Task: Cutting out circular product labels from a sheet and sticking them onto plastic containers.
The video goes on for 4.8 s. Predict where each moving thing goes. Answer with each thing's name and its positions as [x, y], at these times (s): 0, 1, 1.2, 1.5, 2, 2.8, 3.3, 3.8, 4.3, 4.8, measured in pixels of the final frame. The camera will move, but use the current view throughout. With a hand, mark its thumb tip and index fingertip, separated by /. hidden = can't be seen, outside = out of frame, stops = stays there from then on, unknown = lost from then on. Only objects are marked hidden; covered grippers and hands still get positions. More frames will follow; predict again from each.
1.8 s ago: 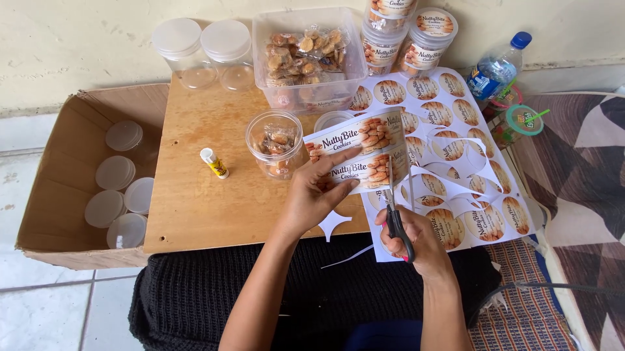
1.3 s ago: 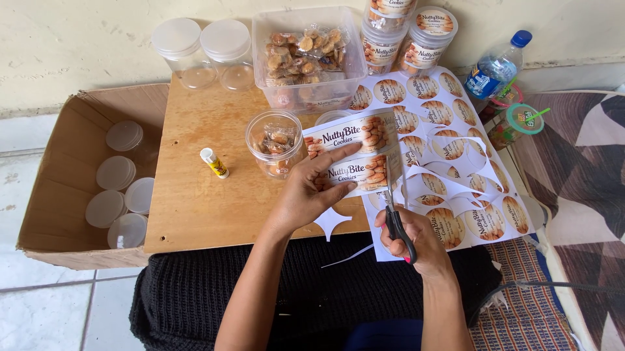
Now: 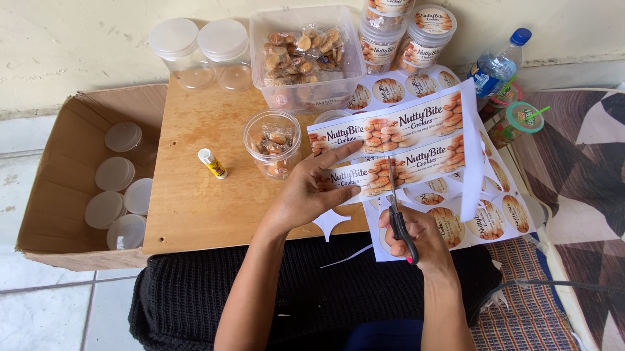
sheet of rectangular cookie labels: [395, 148] [403, 152] [401, 151] [401, 150] [406, 152] [408, 156] [405, 153] [403, 152] [420, 161] [415, 159]
left hand: [355, 195]/[359, 146] [357, 198]/[365, 144] [357, 198]/[366, 145] [357, 196]/[365, 144] [357, 200]/[366, 148] [359, 203]/[368, 147] [361, 200]/[369, 146] [362, 199]/[369, 147] [364, 204]/[373, 152] [363, 204]/[371, 152]
right hand: [384, 249]/[381, 227] [386, 249]/[382, 226] [385, 247]/[381, 225] [384, 244]/[381, 225] [385, 246]/[381, 226] [383, 242]/[382, 225] [384, 234]/[384, 221] stops

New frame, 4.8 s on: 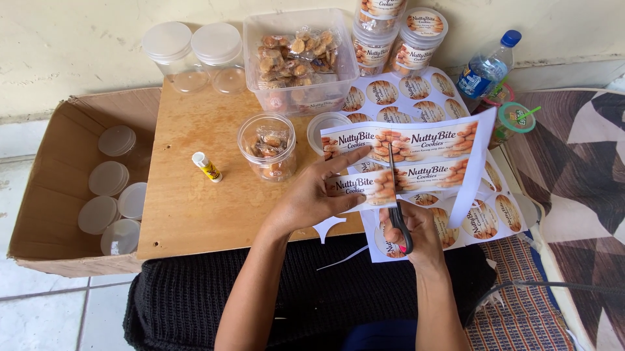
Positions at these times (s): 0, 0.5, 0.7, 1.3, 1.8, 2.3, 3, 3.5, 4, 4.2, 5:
black and pink scissors: [396, 204] [400, 219] [417, 216] [403, 162] [361, 169] stops
sheet of rectangular cookie labels: [410, 159] [395, 142] [384, 149] [388, 159] stops
rectangular NuttyBite label: hidden [362, 176] [365, 178] [365, 181] [358, 164] [327, 187] [241, 117] [246, 110] [251, 104] [247, 101] [263, 121]
left hand: [357, 205]/[365, 152] [359, 191]/[365, 138] [366, 193]/[369, 148] [361, 193]/[363, 150] [334, 179]/[343, 147] [309, 204]/[319, 153] [253, 184]/[205, 142] [280, 177]/[218, 138] [277, 180]/[225, 144] [278, 182]/[227, 144] [257, 180]/[226, 146]
right hand: [382, 232]/[380, 220] [392, 254]/[387, 243] [401, 242]/[398, 228] [400, 184]/[420, 173] [390, 159]/[395, 152] [340, 187]/[333, 178] [252, 125]/[253, 115] [258, 113]/[254, 109] [263, 109]/[262, 106] [258, 106]/[258, 106] [280, 123]/[283, 122]

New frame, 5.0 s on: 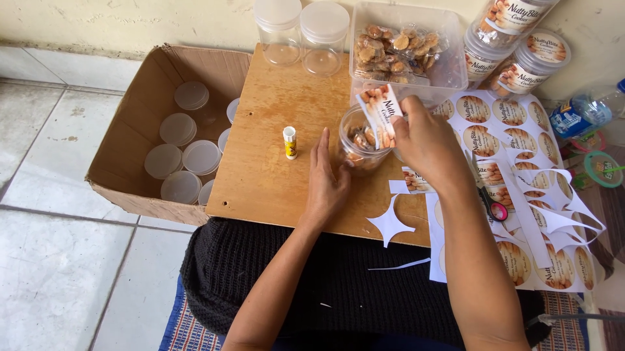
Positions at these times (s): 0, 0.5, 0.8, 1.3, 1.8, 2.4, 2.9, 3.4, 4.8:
rectangular NuttyBite label: [382, 115] [378, 113] [364, 116] [369, 126] [368, 127] [378, 128] [370, 131] [369, 131] [371, 137]
left hand: [345, 171]/[327, 130] [367, 173]/[322, 123] [356, 179]/[324, 126] [369, 175]/[329, 124] [368, 174]/[336, 118] stops
right hand: [403, 122]/[400, 121] [396, 119]/[395, 121] [370, 122]/[368, 127] [392, 128]/[382, 126] [390, 136]/[376, 135] [402, 124]/[384, 110] [389, 137]/[373, 125] [393, 137]/[380, 130] [389, 142]/[388, 130]

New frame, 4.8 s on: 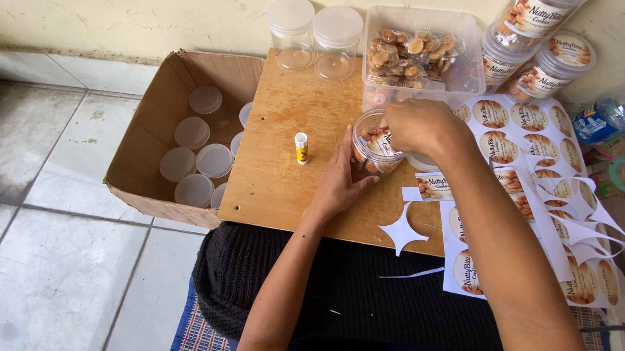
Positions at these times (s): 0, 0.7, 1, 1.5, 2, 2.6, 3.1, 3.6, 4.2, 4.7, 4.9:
rectangular NuttyBite label: [381, 143] [384, 141] [382, 141] [381, 148] [378, 153] [375, 162] [374, 166] stops
right hand: [399, 149]/[399, 137] [385, 140]/[388, 143] [388, 151]/[395, 146] [394, 163]/[394, 146] [390, 152]/[384, 147] [375, 159]/[387, 166] [373, 158]/[380, 164] [374, 157]/[379, 162] [379, 159]/[385, 171] [378, 158]/[388, 171] [377, 157]/[380, 168]

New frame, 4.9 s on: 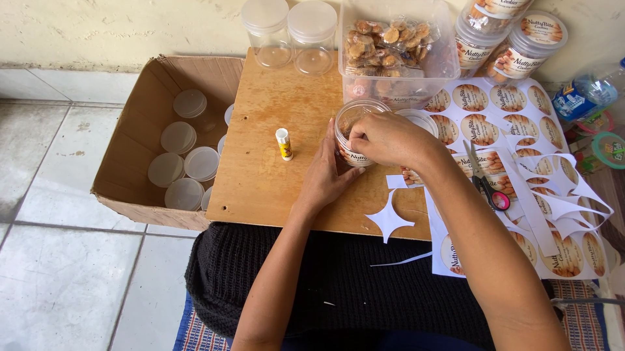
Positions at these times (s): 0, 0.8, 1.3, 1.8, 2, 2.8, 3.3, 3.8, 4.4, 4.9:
translucent round jar lid: [419, 123] [419, 123] [419, 123] [419, 123] [419, 123] [419, 123] [429, 130] [471, 95] [373, 114] [366, 120]
left hand: [365, 172]/[333, 117] [365, 172]/[332, 119] [365, 172]/[333, 118] [365, 175]/[332, 118] [366, 174]/[332, 117] [414, 173]/[438, 158] [425, 156]/[430, 151] [457, 140]/[464, 129] [392, 168]/[326, 116] [389, 162]/[341, 115]
right hand: [359, 146]/[363, 157] [350, 142]/[350, 143] [360, 144]/[366, 146] [362, 149]/[365, 147] [371, 125]/[366, 121] [449, 129]/[448, 120] [455, 125]/[451, 114] [481, 98]/[471, 53] [352, 144]/[363, 87] [351, 151]/[347, 99]

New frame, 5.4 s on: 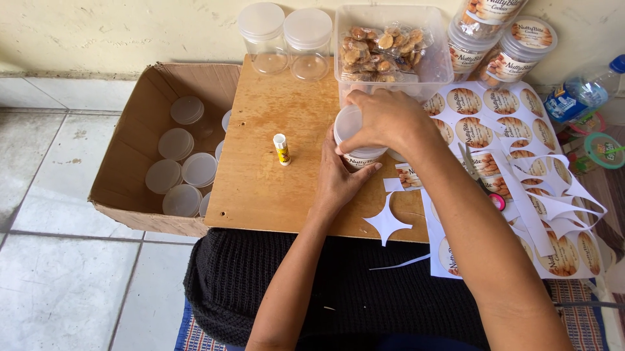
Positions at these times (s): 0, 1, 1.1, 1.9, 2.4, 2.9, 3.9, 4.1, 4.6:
clear jar of cookies: [359, 147] [360, 148] [361, 148] [360, 148] [358, 147] [358, 147] [349, 139] [346, 136] [365, 143]
left hand: [383, 167]/[337, 124] [384, 172]/[341, 125] [385, 173]/[341, 124] [386, 171]/[342, 123] [385, 172]/[339, 123] [382, 171]/[335, 122] [369, 173]/[336, 130] [365, 174]/[329, 130] [376, 173]/[309, 143]
right hand: [338, 152]/[350, 106] [341, 122]/[382, 118] [352, 113]/[393, 123] [339, 152]/[350, 102] [334, 130]/[366, 91] [337, 129]/[377, 106] [333, 130]/[350, 104] [334, 129]/[349, 103] [421, 146]/[435, 117]

